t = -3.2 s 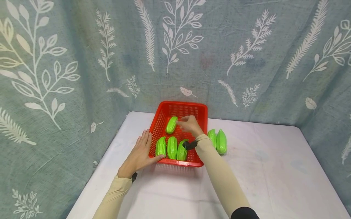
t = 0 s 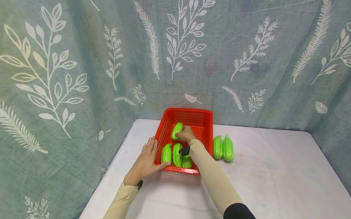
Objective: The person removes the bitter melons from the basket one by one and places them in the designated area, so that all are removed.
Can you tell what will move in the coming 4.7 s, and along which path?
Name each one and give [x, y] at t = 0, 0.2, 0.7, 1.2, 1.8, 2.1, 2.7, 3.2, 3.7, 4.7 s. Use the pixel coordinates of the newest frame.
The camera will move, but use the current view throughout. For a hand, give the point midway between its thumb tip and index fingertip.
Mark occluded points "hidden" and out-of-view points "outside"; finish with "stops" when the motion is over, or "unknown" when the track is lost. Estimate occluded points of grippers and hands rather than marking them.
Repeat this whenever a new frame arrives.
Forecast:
green bitter melon: [177, 131] [176, 131] [176, 128] [180, 127] [188, 127] [193, 127] [207, 129] [221, 130] [233, 132] [241, 144]
right hand: [170, 133] [170, 131] [173, 127] [176, 127] [184, 127] [190, 127] [205, 128] [218, 130] [230, 132] [238, 144]

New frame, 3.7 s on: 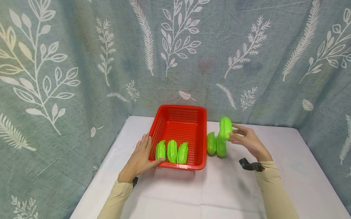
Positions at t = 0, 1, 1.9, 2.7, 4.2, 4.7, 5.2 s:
green bitter melon: [226, 128] [234, 140] [233, 144] stops
right hand: [223, 129] [231, 141] [230, 145] [230, 147] [231, 146] [235, 145] [237, 137]

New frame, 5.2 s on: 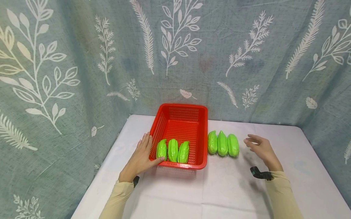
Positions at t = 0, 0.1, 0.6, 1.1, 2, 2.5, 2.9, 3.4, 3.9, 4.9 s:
right hand: [238, 136] [238, 135] [232, 126] [220, 121] [189, 121] [181, 124] [178, 128] [177, 132] [177, 134] [177, 139]

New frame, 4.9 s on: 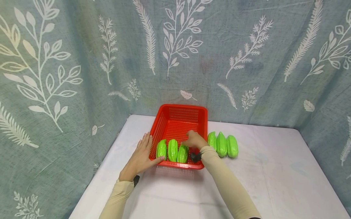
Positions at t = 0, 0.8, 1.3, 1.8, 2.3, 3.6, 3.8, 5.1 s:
green bitter melon: [183, 153] [182, 153] [182, 152] [182, 150] [184, 146] [189, 137] [190, 136] [210, 135]
right hand: [177, 139] [177, 147] [177, 148] [175, 143] [176, 136] [183, 128] [185, 127] [206, 126]

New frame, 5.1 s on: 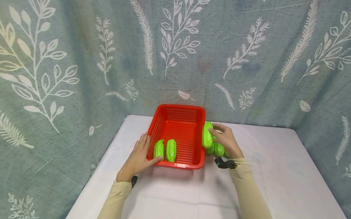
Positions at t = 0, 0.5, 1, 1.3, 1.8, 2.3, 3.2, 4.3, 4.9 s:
green bitter melon: [208, 135] [218, 135] [228, 136] [234, 137] [240, 140] [242, 143] [243, 147] [241, 148] [241, 149]
right hand: [203, 126] [214, 127] [225, 128] [231, 129] [237, 131] [239, 135] [240, 139] [239, 141] [238, 142]

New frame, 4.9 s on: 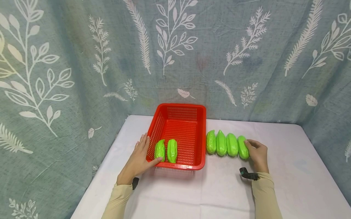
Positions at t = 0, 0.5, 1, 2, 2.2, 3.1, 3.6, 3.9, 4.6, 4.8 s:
right hand: [240, 140] [240, 140] [243, 140] [238, 128] [229, 125] [196, 116] [183, 118] [179, 120] [174, 122] [172, 123]

